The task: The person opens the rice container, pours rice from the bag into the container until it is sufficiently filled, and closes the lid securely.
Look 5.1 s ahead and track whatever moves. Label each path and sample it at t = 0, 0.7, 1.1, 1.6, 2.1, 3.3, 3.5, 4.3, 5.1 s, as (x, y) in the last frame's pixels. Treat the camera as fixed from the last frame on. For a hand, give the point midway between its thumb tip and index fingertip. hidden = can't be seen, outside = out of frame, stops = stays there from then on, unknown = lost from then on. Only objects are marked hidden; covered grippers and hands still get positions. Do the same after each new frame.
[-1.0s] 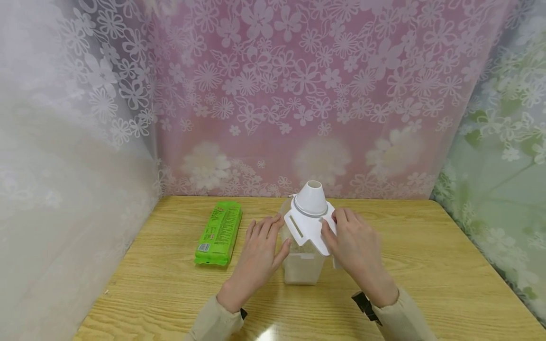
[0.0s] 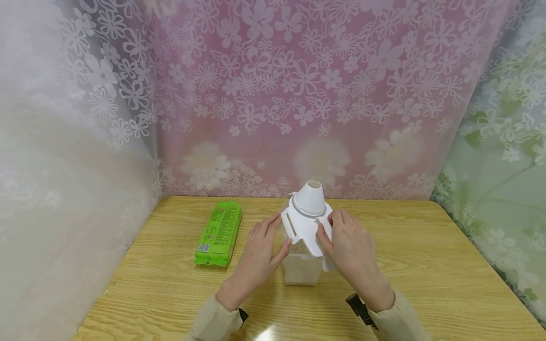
right hand: (332, 226) (329, 225) (323, 226) (317, 227) (313, 226) (312, 227) (312, 228) (327, 221) (327, 224)

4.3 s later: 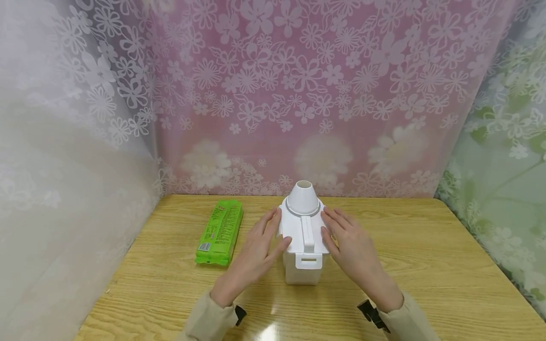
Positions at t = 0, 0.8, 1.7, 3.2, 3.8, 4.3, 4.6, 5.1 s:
left hand: (290, 222) (294, 227) (293, 227) (287, 226) (288, 236) stops

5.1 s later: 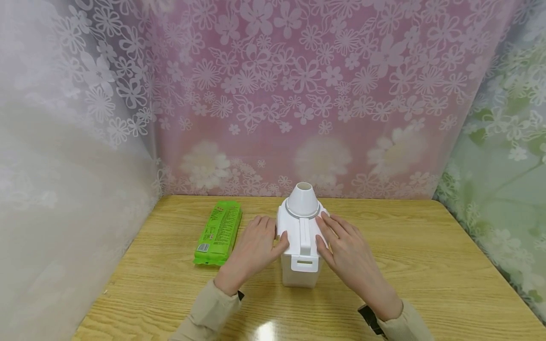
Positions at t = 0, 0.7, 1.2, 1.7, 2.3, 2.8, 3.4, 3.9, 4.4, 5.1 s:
left hand: (286, 235) (285, 236) (285, 236) (287, 235) (286, 234) (292, 222) (301, 233) stops
right hand: (322, 226) (322, 226) (321, 226) (321, 225) (323, 226) (323, 226) (323, 226) (327, 227) (335, 234) (329, 234)

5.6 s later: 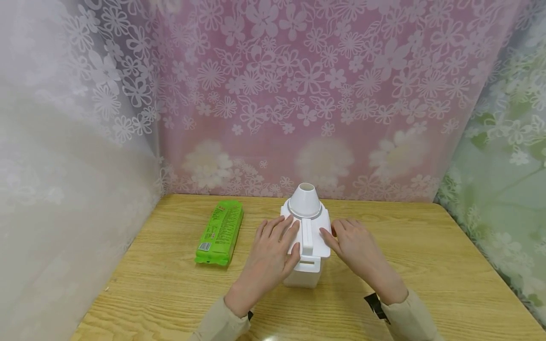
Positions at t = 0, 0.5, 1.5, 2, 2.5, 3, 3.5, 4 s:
left hand: (304, 232) (304, 232) (304, 232) (304, 232) (303, 233) (304, 233) (307, 233) (314, 238)
right hand: (333, 235) (334, 234) (332, 236) (331, 237) (331, 235) (331, 227) stops

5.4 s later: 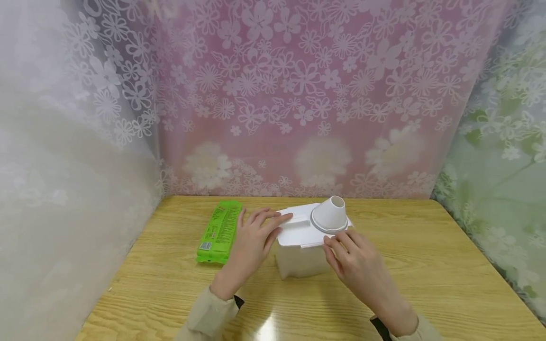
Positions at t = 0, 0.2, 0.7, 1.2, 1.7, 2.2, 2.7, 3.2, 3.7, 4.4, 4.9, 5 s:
left hand: (292, 222) (290, 218) (292, 218) (287, 216) (275, 231) (281, 227) (280, 228) (282, 229) (282, 230) (297, 219) (303, 223) (303, 222)
right hand: (330, 243) (327, 246) (348, 219) (343, 223) (343, 223) (342, 225) (342, 225) (343, 225) (342, 223) (351, 229) stops

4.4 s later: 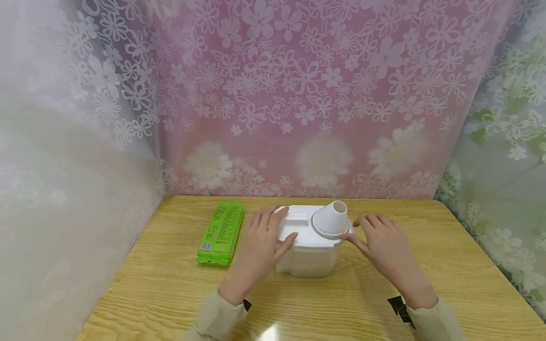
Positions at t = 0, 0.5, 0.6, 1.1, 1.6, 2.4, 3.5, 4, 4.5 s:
white lid with cone-shaped cup: (311, 224) (312, 225) (312, 225) (311, 225) (310, 225) (310, 225) (309, 217) (308, 205) (307, 197)
clear plastic rice container: (306, 261) (306, 261) (306, 261) (306, 261) (306, 261) (306, 261) (306, 252) (305, 238) (303, 230)
left hand: (298, 221) (304, 224) (304, 224) (303, 224) (303, 224) (301, 225) (291, 220) (289, 208) (289, 200)
right hand: (353, 230) (351, 234) (351, 234) (349, 234) (348, 234) (348, 228) (341, 225) (337, 214) (335, 205)

